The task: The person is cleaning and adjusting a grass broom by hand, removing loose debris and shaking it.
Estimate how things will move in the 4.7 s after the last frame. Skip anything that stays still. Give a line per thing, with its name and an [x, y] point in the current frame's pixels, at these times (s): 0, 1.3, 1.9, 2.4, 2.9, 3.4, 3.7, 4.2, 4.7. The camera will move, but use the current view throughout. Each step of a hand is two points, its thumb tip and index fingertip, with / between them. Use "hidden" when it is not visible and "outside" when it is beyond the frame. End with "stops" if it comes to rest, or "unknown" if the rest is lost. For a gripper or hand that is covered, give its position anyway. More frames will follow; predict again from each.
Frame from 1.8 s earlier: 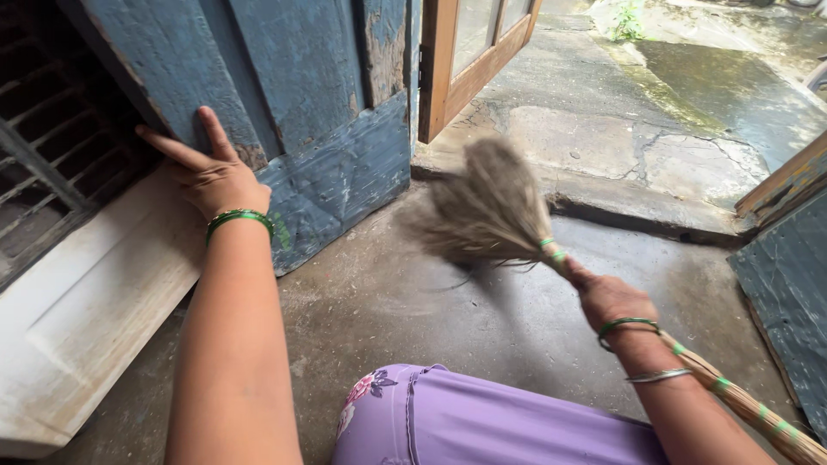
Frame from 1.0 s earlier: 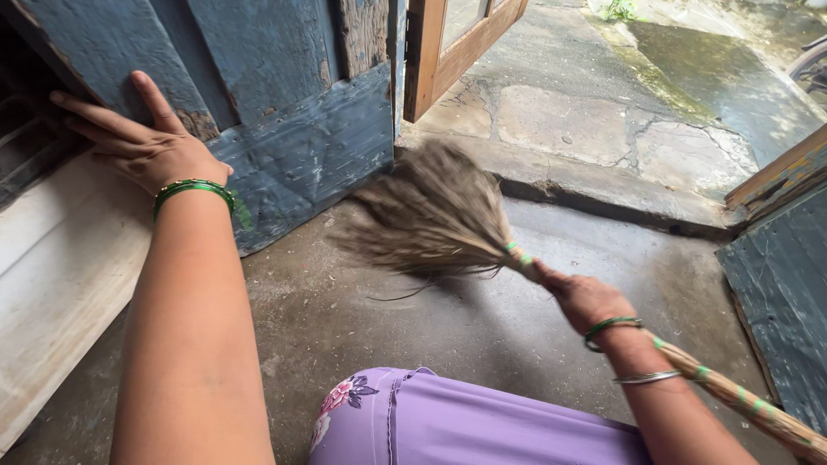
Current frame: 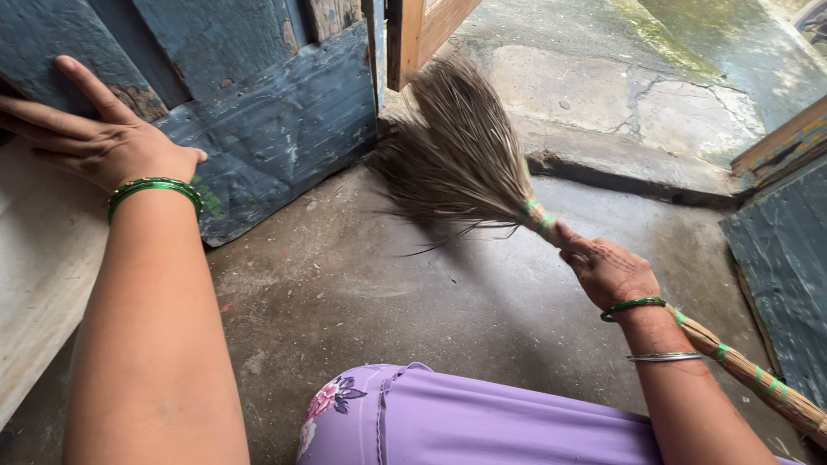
grass broom with green bindings: [549, 229] [497, 266] [463, 321] [569, 230] [523, 259] [637, 203] [659, 234] [671, 323] [594, 341]
left hand: [201, 141]/[38, 63] [182, 162]/[56, 94] [189, 160]/[88, 128] unknown
right hand: [560, 258]/[553, 239] [519, 286]/[505, 264] [495, 330]/[477, 308] [575, 255]/[575, 240] [547, 278]/[531, 257] [639, 241]/[644, 199] [671, 277]/[670, 255] [692, 360]/[693, 321] [613, 360]/[609, 330]

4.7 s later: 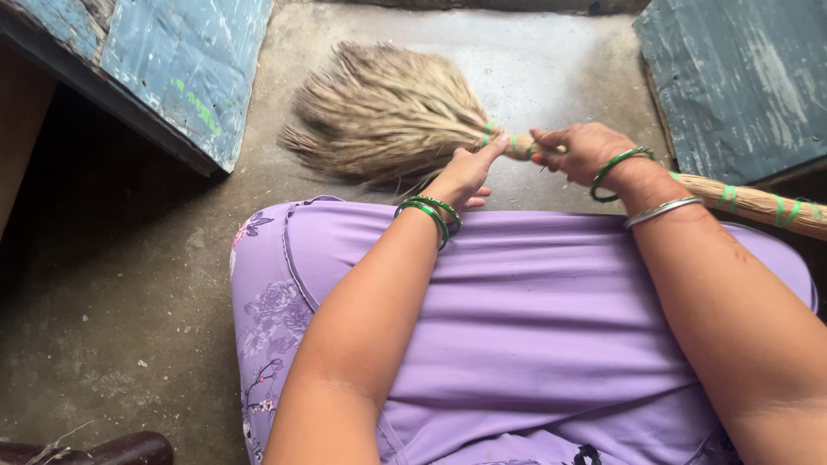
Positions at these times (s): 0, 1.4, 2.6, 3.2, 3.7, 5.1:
grass broom with green bindings: [519, 146] [536, 109] [678, 23] outside outside outside
left hand: [506, 136]/[477, 149] [506, 159]/[486, 151] [553, 140]/[550, 144] outside/[474, 1] outside [480, 48]/outside
right hand: [535, 157]/[534, 134] [560, 122]/[554, 108] [660, 69]/[711, 15] [572, 136]/[661, 5] outside [717, 102]/outside

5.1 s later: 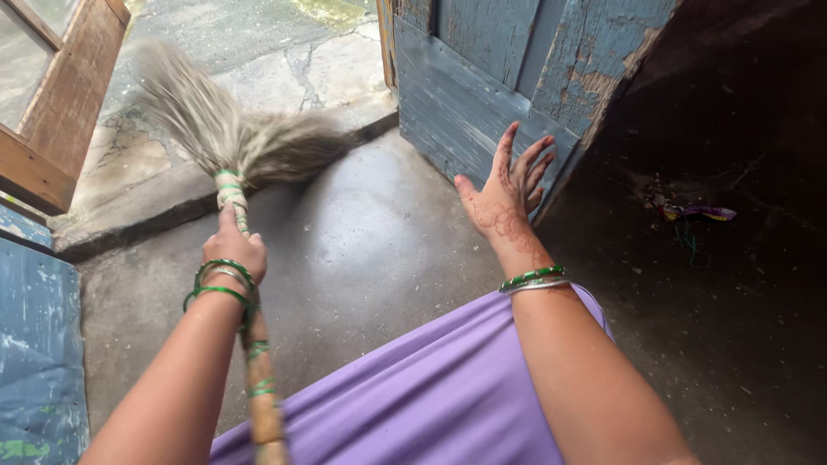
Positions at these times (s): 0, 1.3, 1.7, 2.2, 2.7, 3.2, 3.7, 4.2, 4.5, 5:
grass broom with green bindings: [233, 200] [213, 176] [117, 172] [328, 135] [166, 162] [310, 137] [178, 185] [303, 160] [348, 112] [167, 233]
left hand: [262, 243]/[233, 208] [253, 210]/[213, 179] [190, 205]/[120, 179] [228, 272]/[231, 268] [243, 292]/[260, 283] [245, 308]/[261, 304] [264, 306]/[277, 303] [268, 312]/[280, 310] [275, 309]/[287, 309] [278, 313]/[287, 314]
right hand: [455, 186]/[516, 123] [385, 244]/[404, 209] [298, 380]/[292, 322] [362, 234]/[363, 228] [317, 284]/[305, 258] [361, 231]/[360, 225] [314, 322]/[312, 274] [360, 247]/[357, 235] [364, 265]/[376, 229] [300, 289]/[291, 274]

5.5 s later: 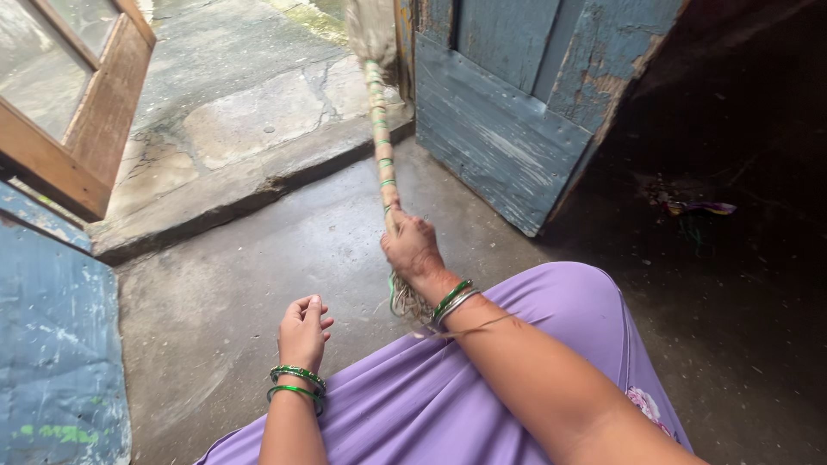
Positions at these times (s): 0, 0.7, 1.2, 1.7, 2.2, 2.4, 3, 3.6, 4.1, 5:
grass broom with green bindings: [377, 96] [273, 188] [335, 114] [257, 193] [393, 122] [319, 109] [284, 165] [237, 151] [220, 219] [353, 127]
left hand: [315, 299]/[319, 301] [312, 303]/[314, 302] [313, 295]/[316, 290] [314, 299]/[317, 297] [319, 300]/[323, 298] [321, 299]/[323, 297] [322, 300]/[323, 298] [304, 287]/[314, 282] [323, 268]/[296, 261] [354, 207]/[358, 213]
right hand: [383, 230]/[387, 219] [355, 253]/[350, 237] [376, 268]/[375, 240] [360, 242]/[347, 242] [405, 211]/[406, 197] [362, 262]/[371, 224] [349, 252]/[353, 228] [333, 307]/[340, 241] [330, 288]/[318, 279] [344, 270]/[394, 222]

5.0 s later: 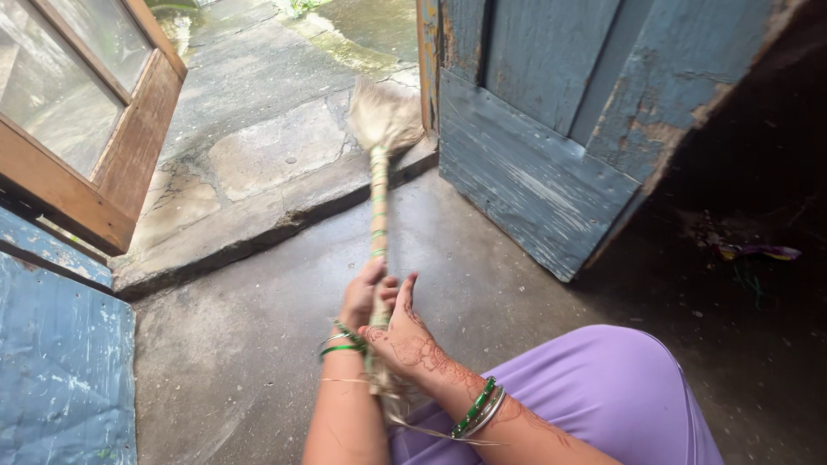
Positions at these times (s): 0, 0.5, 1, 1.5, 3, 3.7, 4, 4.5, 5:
grass broom with green bindings: [379, 172] [181, 167] [309, 114] [364, 71] [208, 204] [203, 192] [256, 228] [222, 248] [216, 263]
left hand: [378, 255]/[382, 261] [276, 254]/[239, 240] [355, 162]/[340, 150] [391, 204]/[368, 187] [299, 332]/[257, 307] [335, 311]/[292, 298] [350, 313]/[306, 303] [333, 336]/[280, 320] [332, 336]/[275, 327]
right hand: [367, 333]/[421, 277] [379, 266]/[401, 231] [406, 248]/[419, 215] [434, 240]/[437, 218] [384, 275]/[389, 253] [328, 346]/[346, 311] [331, 348]/[358, 318] [323, 368]/[333, 355] [315, 393]/[342, 350]

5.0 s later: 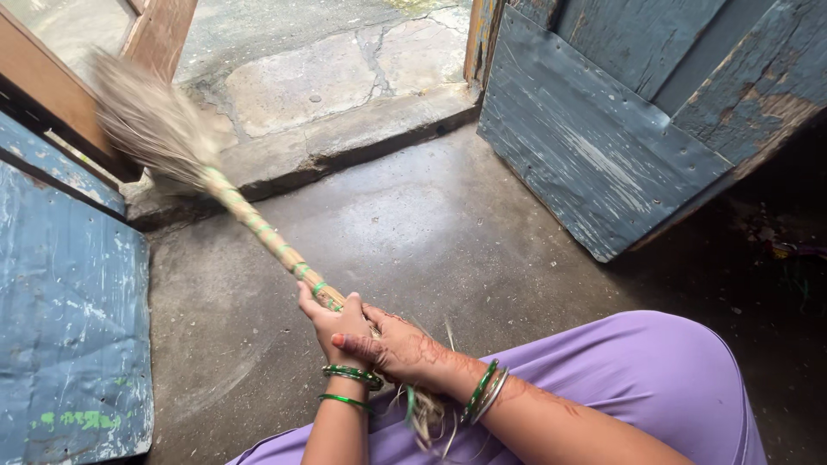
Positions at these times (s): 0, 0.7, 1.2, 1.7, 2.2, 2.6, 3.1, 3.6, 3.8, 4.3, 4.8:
grass broom with green bindings: [231, 199] [229, 149] [240, 178] [295, 157] [441, 56] [400, 70] [373, 105] [299, 146] [413, 91] [305, 79] [345, 109]
left hand: [349, 287]/[291, 272] [350, 288]/[296, 267] [355, 294]/[301, 275] [376, 248]/[336, 233] [406, 227]/[417, 206] [413, 224]/[391, 192] [394, 245]/[370, 217] [374, 234]/[334, 219] [442, 186]/[418, 168] [355, 214]/[343, 202] [403, 201]/[369, 181]
right hand: [334, 347]/[359, 303] [329, 358]/[349, 300] [344, 354]/[346, 318] [367, 274]/[363, 265] [401, 287]/[447, 257] [413, 277]/[424, 244] [394, 300]/[395, 261] [398, 264]/[382, 247] [456, 220]/[455, 192] [388, 265]/[377, 232] [415, 232]/[409, 215]

